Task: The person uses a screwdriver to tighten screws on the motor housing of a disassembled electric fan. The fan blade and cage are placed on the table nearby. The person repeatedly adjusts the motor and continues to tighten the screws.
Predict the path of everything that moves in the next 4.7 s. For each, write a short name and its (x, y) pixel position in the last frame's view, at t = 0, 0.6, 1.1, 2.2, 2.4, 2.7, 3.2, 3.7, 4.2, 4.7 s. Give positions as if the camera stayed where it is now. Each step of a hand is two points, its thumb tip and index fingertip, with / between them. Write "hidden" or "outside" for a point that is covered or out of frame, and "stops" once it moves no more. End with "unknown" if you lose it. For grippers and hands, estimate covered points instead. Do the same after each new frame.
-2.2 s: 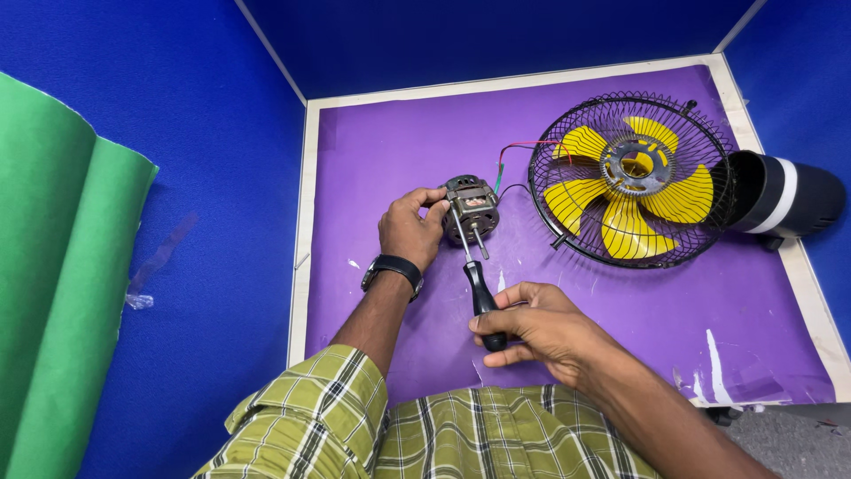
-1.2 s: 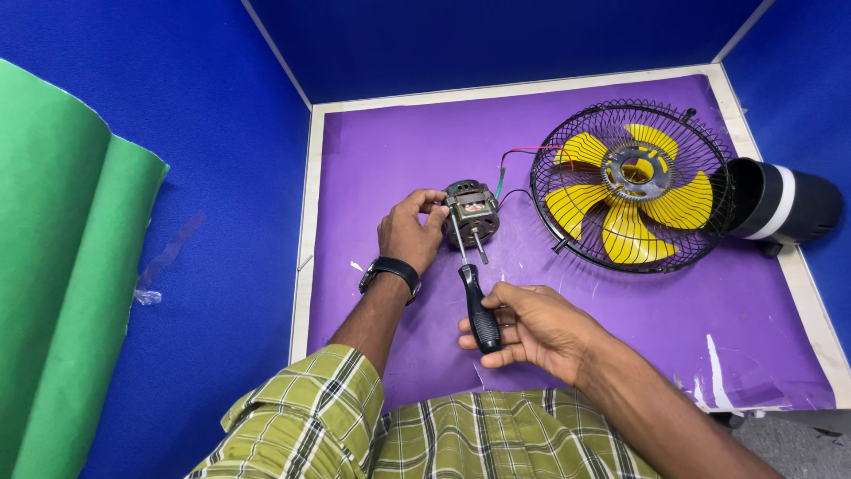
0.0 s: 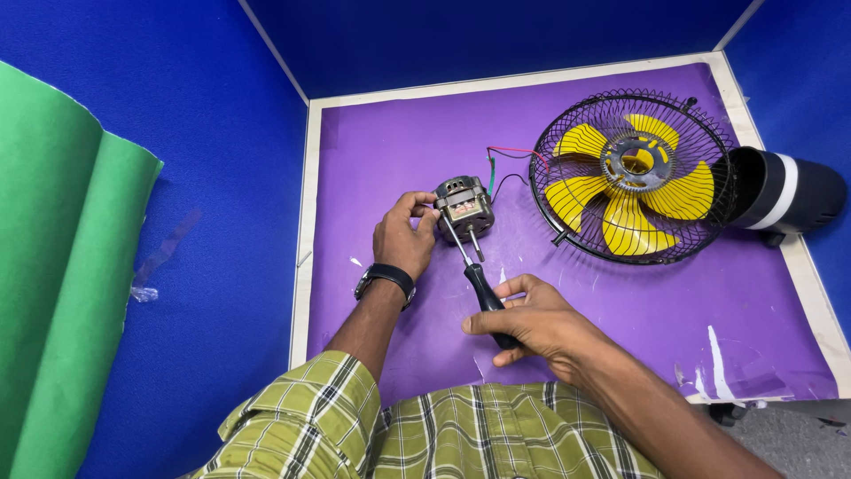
black-handled screwdriver: (480, 282) (478, 285) (480, 283) (487, 280) (489, 279) (491, 279) (493, 276) (494, 275) stops
right hand: (471, 324)/(495, 302) (478, 308)/(486, 302) (481, 301)/(474, 308) (492, 289)/(489, 301) (473, 310)/(492, 298) (499, 283)/(492, 296) (494, 283)/(497, 293) (493, 267)/(498, 291) (503, 266)/(495, 292) (492, 276)/(503, 280)

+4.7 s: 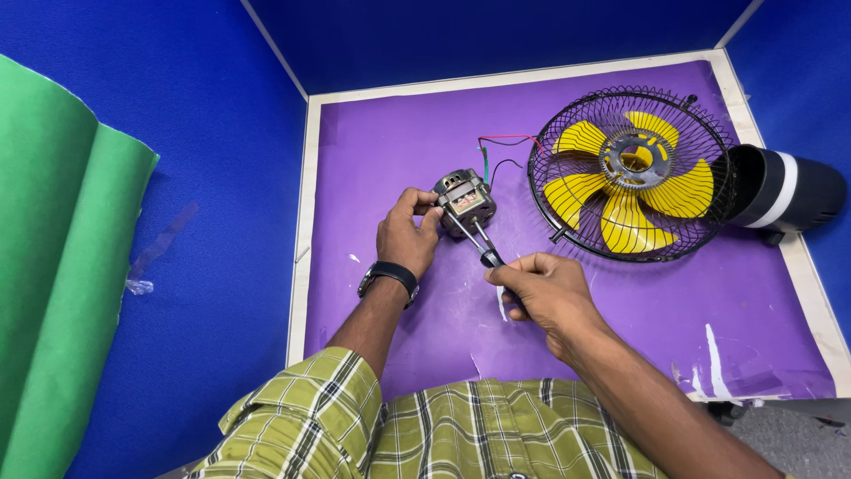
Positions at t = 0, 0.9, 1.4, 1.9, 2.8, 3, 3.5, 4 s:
right hand: (490, 272)/(501, 277) (491, 252)/(491, 279) (490, 265)/(492, 284) (480, 275)/(502, 266) (492, 263)/(486, 283) (496, 257)/(481, 278) (482, 273)/(483, 286) (478, 274)/(483, 295)

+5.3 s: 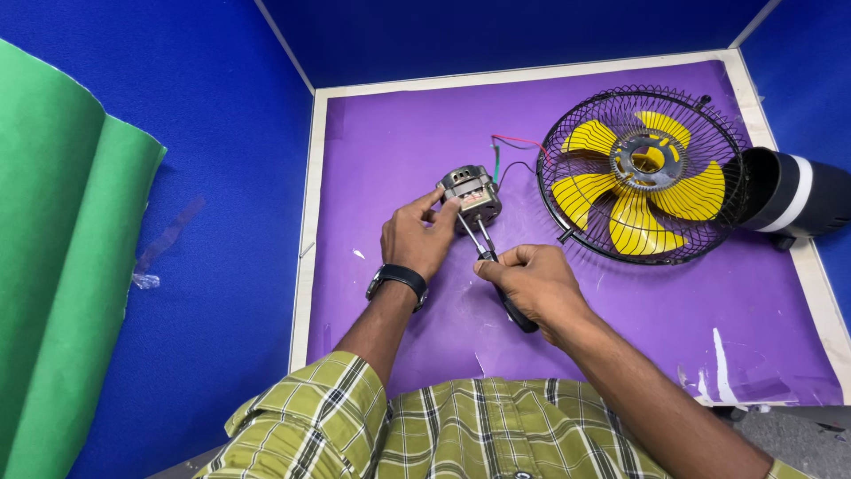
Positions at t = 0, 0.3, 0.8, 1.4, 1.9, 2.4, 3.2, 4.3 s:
black-handled screwdriver: (492, 265) (473, 272) (471, 271) (470, 267) (450, 263) (457, 267) (481, 280) (491, 275)
left hand: (454, 207)/(438, 189) (461, 217)/(440, 179) (462, 211)/(438, 188) (455, 188)/(447, 174) (456, 185)/(449, 177) (456, 193)/(444, 187) (441, 199)/(442, 185) (443, 201)/(443, 182)
right hand: (480, 267)/(494, 279) (469, 259)/(474, 274) (478, 295)/(466, 292) (474, 309)/(465, 308) (474, 282)/(459, 294) (474, 270)/(462, 270) (484, 320)/(488, 270) (491, 308)/(491, 308)

